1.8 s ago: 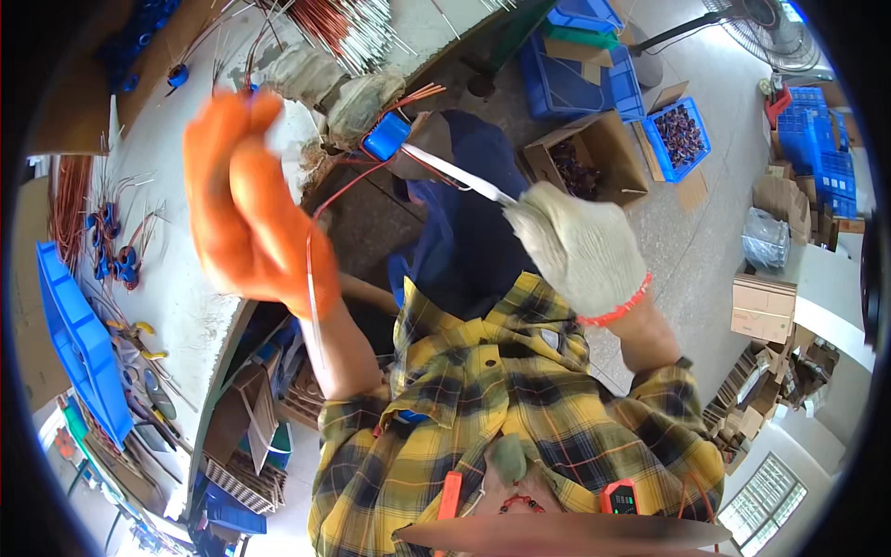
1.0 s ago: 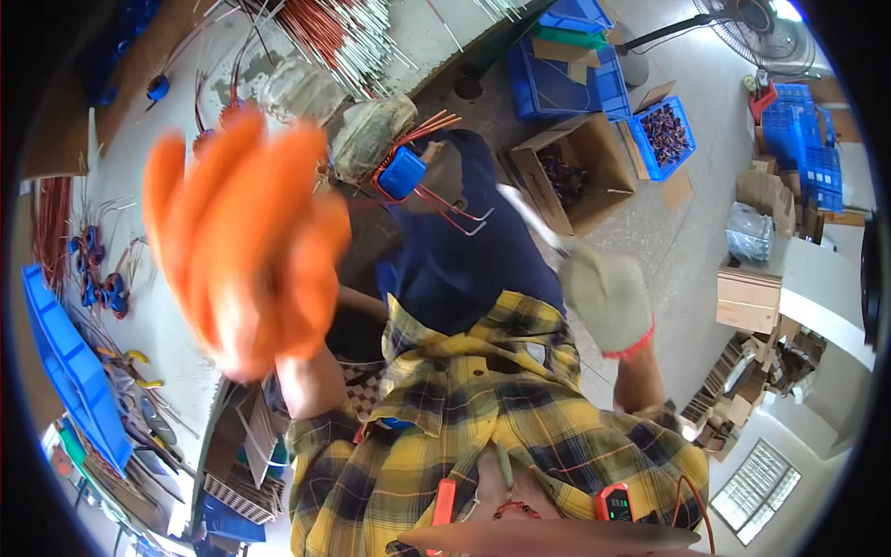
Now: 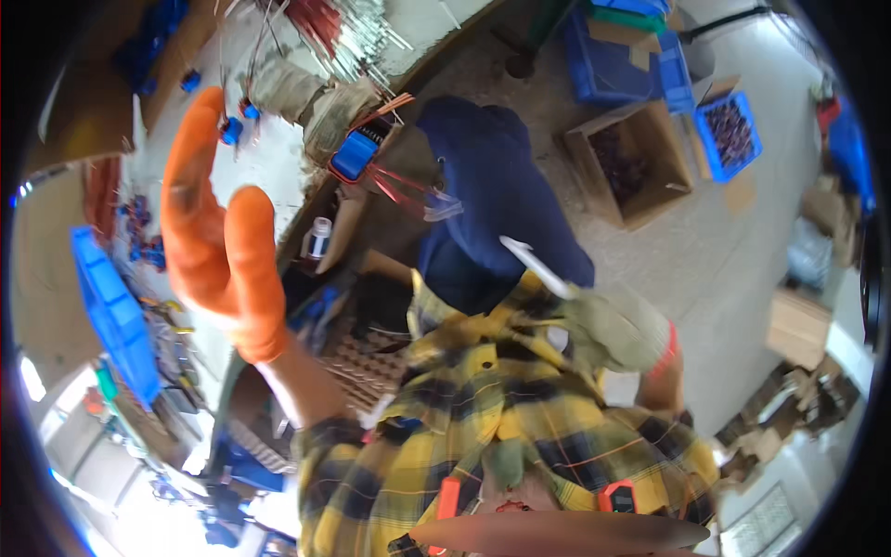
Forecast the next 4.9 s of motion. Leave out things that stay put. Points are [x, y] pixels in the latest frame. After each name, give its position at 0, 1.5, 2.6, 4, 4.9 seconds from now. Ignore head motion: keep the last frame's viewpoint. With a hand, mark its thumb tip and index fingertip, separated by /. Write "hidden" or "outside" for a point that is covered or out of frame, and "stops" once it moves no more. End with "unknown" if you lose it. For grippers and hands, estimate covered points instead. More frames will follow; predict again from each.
white hook tool with yellow handle: [553, 283] [427, 181] [443, 205] [424, 192] [447, 222]
left hand: [253, 169]/[222, 84] [320, 79]/[344, 60] [311, 63]/[318, 40] [304, 88]/[318, 74] [543, 317]/[545, 280]
right hand: [547, 301]/[549, 293] [443, 214]/[459, 208] [465, 240]/[477, 239] [452, 239]/[454, 247] [481, 270]/[471, 268]

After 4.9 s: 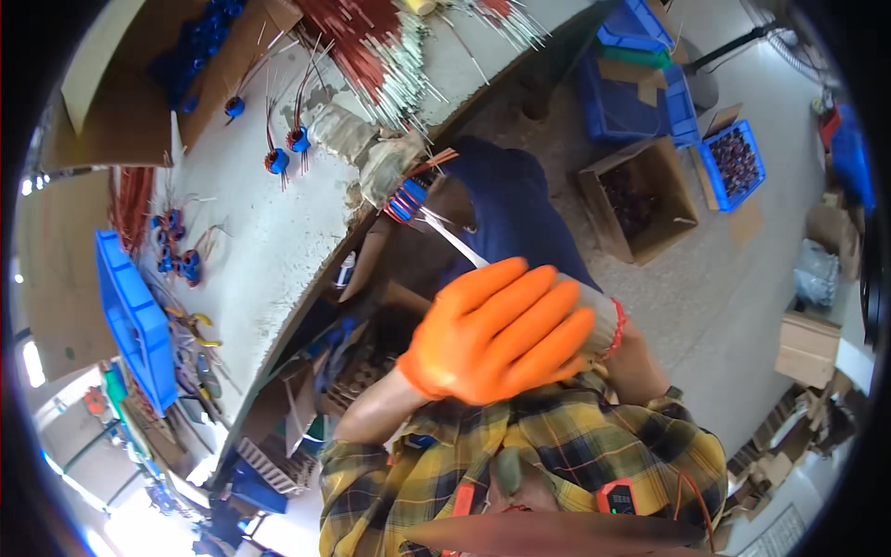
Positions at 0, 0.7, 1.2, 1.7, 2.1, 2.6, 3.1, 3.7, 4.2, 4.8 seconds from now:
white hook tool with yellow handle: [473, 258] [526, 207] [411, 207] outside [289, 242] [379, 298] [493, 138] [505, 173] [505, 171] [480, 184]
blue ring core with copper wires: [277, 162] [277, 162] [277, 162] [271, 221] [325, 268] [370, 290] [398, 239] [404, 194] stops
left hand: [558, 342]/[560, 309] [267, 177]/[272, 131] [282, 211]/[270, 178] [289, 225]/[271, 193] [297, 268]/[284, 239] [382, 348]/[363, 316] [380, 261]/[360, 225] [386, 228]/[360, 195] [399, 253]/[338, 207] [346, 235]/[313, 195]
right hand: [503, 301]/[494, 300] [539, 240]/[535, 265] [420, 235]/[441, 223] [566, 35]/[568, 59] [321, 272]/[344, 261] [398, 304]/[415, 308] [455, 201]/[461, 179] [463, 220]/[457, 215] [463, 226]/[475, 192] [482, 220]/[461, 232]

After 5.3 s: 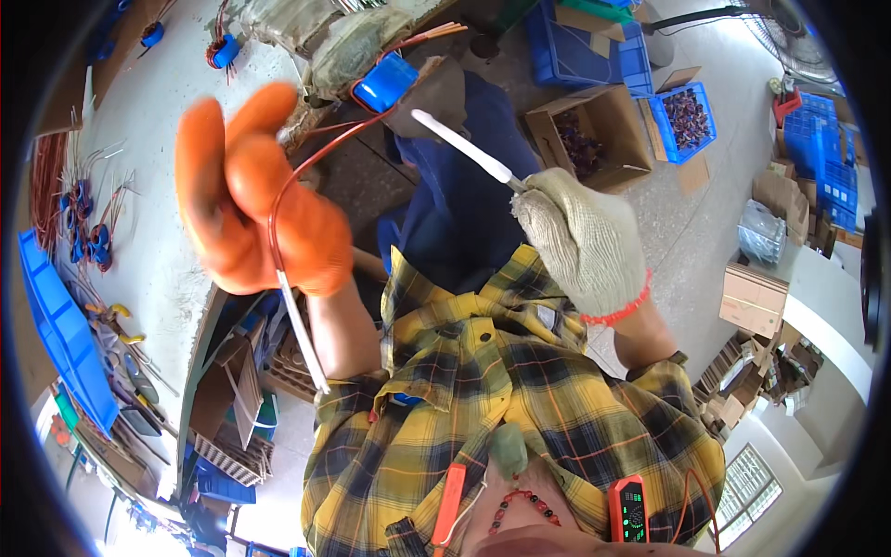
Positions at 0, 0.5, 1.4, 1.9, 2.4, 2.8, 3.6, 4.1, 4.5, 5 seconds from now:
white hook tool with yellow handle: [498, 173] [433, 148] [453, 115] [477, 208] [461, 164] [447, 127] [529, 257] [447, 232] outside [478, 177]
left hand: [224, 126]/[254, 78] [313, 15]/outside outside [275, 166]/[220, 65] [294, 175]/[302, 148] outside [300, 80]/[261, 26] [344, 130]/[339, 71] [379, 134]/[288, 27] outside
right hand: [509, 200]/[519, 190] [461, 209]/[468, 211] [490, 169]/[512, 165] [496, 259]/[487, 246] [593, 295]/[589, 309] [486, 185]/[500, 175] [532, 278]/[527, 275] [475, 165]/[470, 148] [413, 80]/[424, 34] [505, 201]/[513, 205]

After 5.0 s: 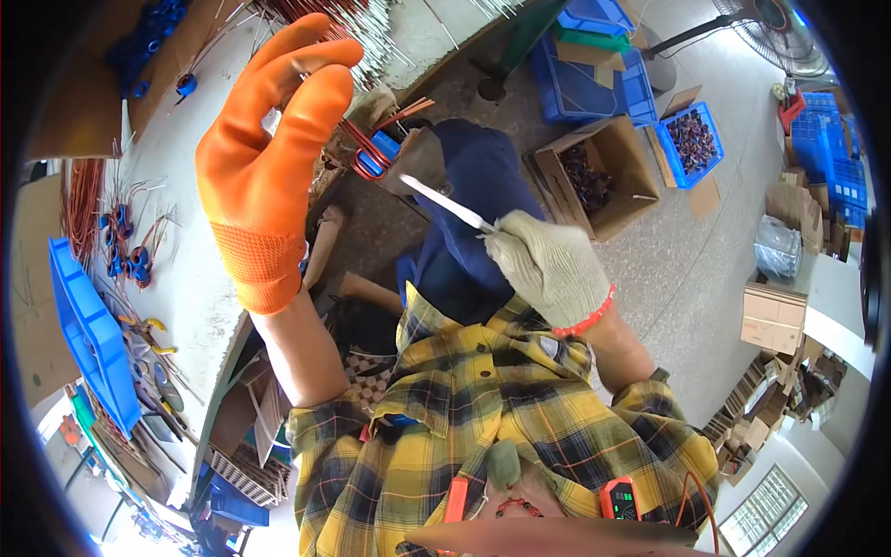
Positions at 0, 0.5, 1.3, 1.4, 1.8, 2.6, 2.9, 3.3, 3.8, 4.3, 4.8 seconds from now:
white hook tool with yellow handle: [472, 220] [441, 198] [513, 278] [538, 258] [429, 199] [460, 266] [446, 246] [423, 192] [500, 271] [475, 245] [616, 150]
blue ring core with copper wires: [376, 155] [376, 155] [376, 155] [376, 155] [376, 155] [376, 155] [376, 155] [376, 155] [376, 155] [376, 155] [545, 165]
left hand: [327, 77]/[335, 54] [319, 79]/[341, 60] [603, 330]/[594, 298] [620, 316]/[619, 291] [313, 70]/[328, 53] [419, 158]/[379, 90] [322, 83]/[334, 69] [328, 84]/[337, 80] [574, 342]/[579, 308] [372, 186]/[356, 118] [232, 156]/[218, 81]
right hand: [495, 240]/[505, 243] [455, 230]/[470, 223] [519, 319]/[513, 323] [538, 311]/[535, 318] [448, 227]/[461, 227] [487, 293]/[483, 301] [462, 270]/[464, 276] [452, 237]/[445, 240] [501, 301]/[490, 300] [486, 264]/[490, 265] [571, 184]/[566, 192]

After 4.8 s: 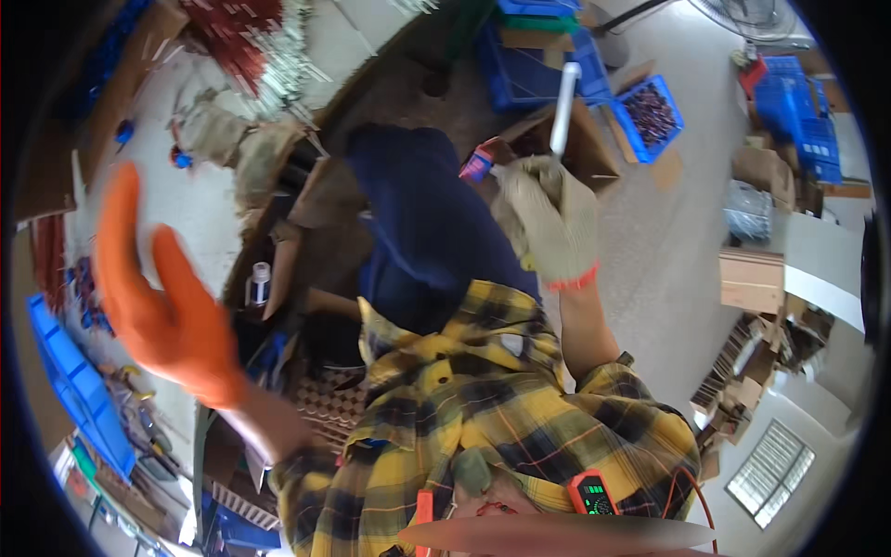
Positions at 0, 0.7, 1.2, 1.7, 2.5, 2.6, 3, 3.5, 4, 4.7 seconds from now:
white hook tool with yellow handle: [560, 136] [366, 290] [284, 256] [427, 95] [401, 160] [379, 170] [388, 147] [398, 154] [391, 186] [491, 321]
blue ring core with copper wires: [181, 157] [209, 234] [259, 279] [277, 226] [278, 189] [280, 187] [293, 175] [281, 192] stops
left hand: [160, 211]/[133, 143] [208, 244]/[193, 203] [287, 325]/[245, 308] [288, 265]/[240, 216] [298, 230]/[236, 185] [301, 224]/[243, 183] [302, 220]/[253, 178] [257, 233]/[216, 199] [202, 165]/[201, 123] [252, 293]/[152, 234]
right hand: [514, 178]/[510, 186] [370, 319]/[394, 301] [295, 274]/[301, 253] [349, 169]/[361, 138] [345, 230]/[366, 160] [344, 239]/[377, 157] [363, 200]/[371, 187] [404, 181]/[388, 199] [412, 223]/[452, 221] [486, 320]/[483, 307]

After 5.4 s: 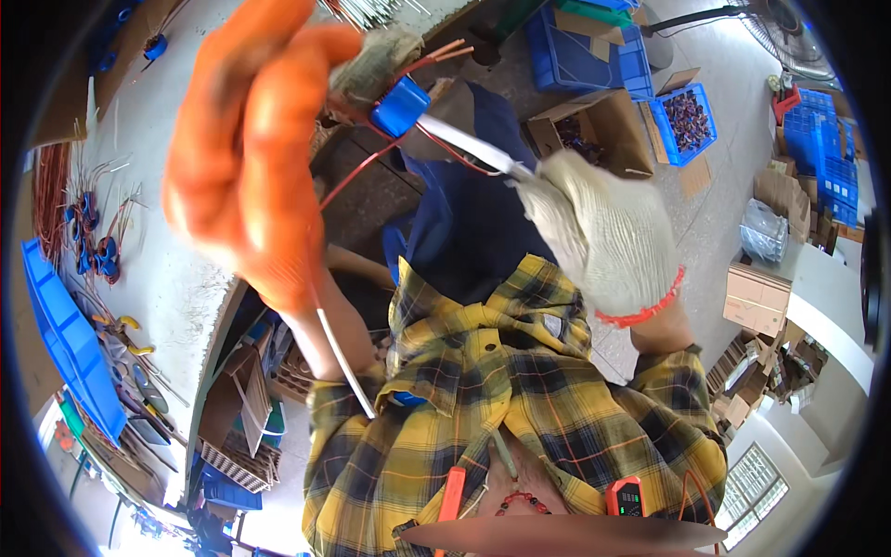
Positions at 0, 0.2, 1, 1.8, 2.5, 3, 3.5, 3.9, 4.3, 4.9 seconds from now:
white hook tool with yellow handle: [498, 162] [468, 148] [483, 205] [448, 143] [499, 198] outside [471, 177] [439, 144] [444, 161] [480, 232]
left hand: [300, 61]/[310, 10] [331, 2]/outside [332, 261]/[272, 168] [329, 16]/outside [353, 160]/[355, 89] [408, 153]/[407, 25] [347, 21]/outside [350, 8]/[367, 0] [320, 26]/outside [614, 295]/[601, 255]
right hand: [515, 195]/[544, 198] [474, 184]/[515, 188] [503, 248]/[507, 251] [499, 207]/[510, 192] [493, 168]/[486, 138] [411, 121]/[428, 74] [494, 206]/[508, 201] [464, 183]/[482, 176] [481, 213]/[461, 198] [533, 276]/[526, 280]

